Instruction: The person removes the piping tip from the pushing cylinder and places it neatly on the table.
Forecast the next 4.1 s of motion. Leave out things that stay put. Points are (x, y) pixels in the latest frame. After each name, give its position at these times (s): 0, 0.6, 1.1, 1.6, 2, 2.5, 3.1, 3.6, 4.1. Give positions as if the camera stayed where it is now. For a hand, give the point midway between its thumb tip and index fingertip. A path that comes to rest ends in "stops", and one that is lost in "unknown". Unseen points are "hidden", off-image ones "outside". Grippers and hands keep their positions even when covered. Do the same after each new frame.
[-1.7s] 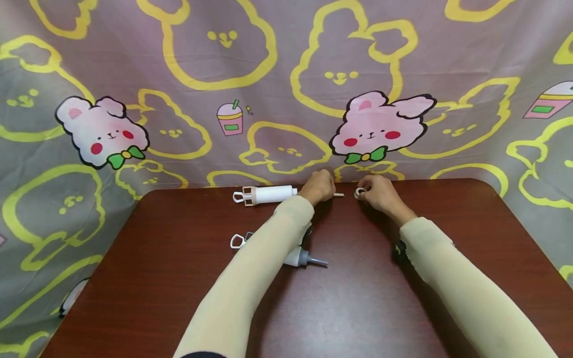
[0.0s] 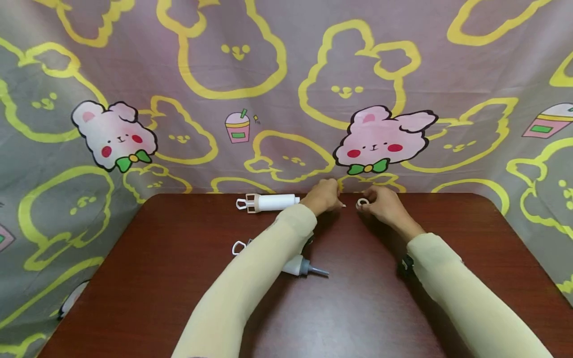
white pushing cylinder with gray collar: (291, 266) (291, 266) (291, 266) (291, 266) (291, 266) (291, 266) (291, 266) (270, 258) (271, 259)
left hand: (340, 203) (340, 202) (313, 219) (287, 235) (277, 245) (271, 252) (273, 255) (274, 257) (274, 260)
right hand: (362, 202) (361, 201) (358, 206) (354, 216) (348, 226) (335, 242) (311, 253) (303, 259) (299, 265)

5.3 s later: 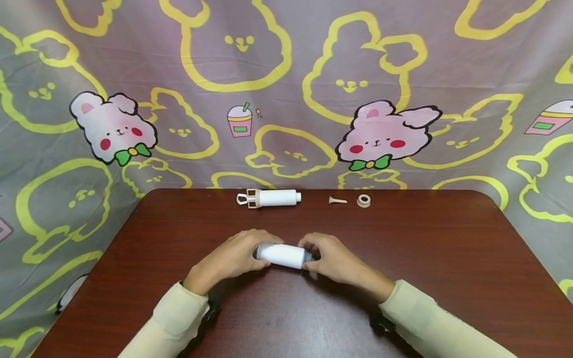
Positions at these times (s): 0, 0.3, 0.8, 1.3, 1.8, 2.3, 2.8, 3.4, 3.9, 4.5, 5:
white pushing cylinder with gray collar: (278, 254) (280, 252) (286, 248) (296, 243) stops
gray piping tip: hidden hidden (333, 250) (345, 245) (347, 240) stops
gray screw ring: (308, 259) (311, 257) (322, 250) (333, 244) stops
left hand: (277, 255) (279, 252) (287, 249) (297, 245) stops
right hand: (300, 260) (303, 258) (314, 251) (325, 245) (329, 240) (331, 241) stops

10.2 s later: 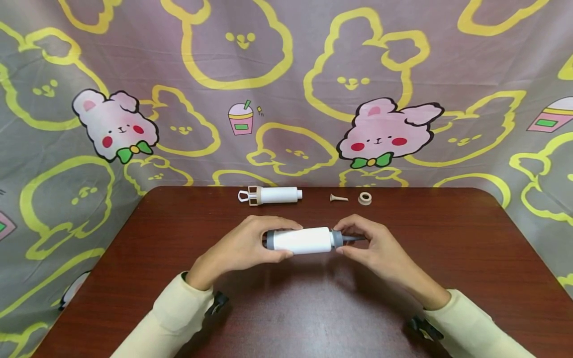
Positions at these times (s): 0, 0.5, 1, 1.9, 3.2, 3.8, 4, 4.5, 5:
white pushing cylinder with gray collar: (295, 241) (296, 243) (294, 243) (289, 245) (272, 228) stops
gray piping tip: (352, 239) (352, 243) (346, 260) (334, 252) (343, 247) stops
gray screw ring: (338, 239) (337, 243) (341, 244) (337, 245) (348, 241) stops
left hand: (296, 243) (296, 246) (295, 245) (291, 246) (273, 229) (272, 225) stops

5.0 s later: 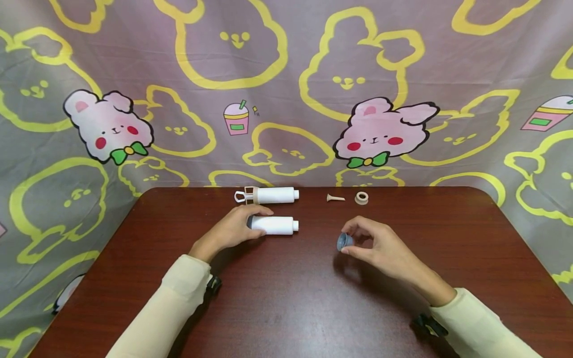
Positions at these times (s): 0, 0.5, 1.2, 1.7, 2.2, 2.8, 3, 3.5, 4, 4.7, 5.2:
gray screw ring: (345, 241) (345, 241) (344, 241) (343, 241) (344, 243) (343, 244) (344, 244) (342, 244) (336, 241) (333, 237) (333, 237)
left hand: (268, 224) (268, 223) (293, 230) (322, 244) (336, 249) (340, 249) (340, 249) (339, 247) (334, 242) (332, 238) (331, 237)

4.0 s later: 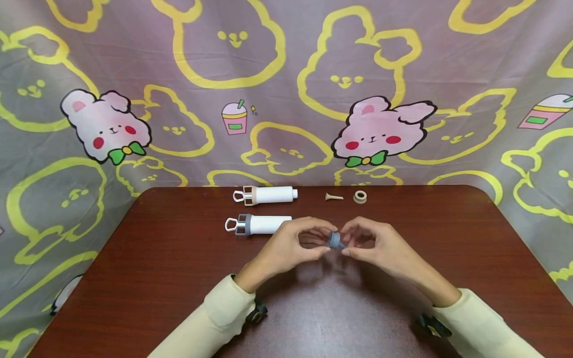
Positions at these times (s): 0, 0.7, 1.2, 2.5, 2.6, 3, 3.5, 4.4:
gray piping tip: (341, 247) (342, 243) (341, 242) (331, 240) stops

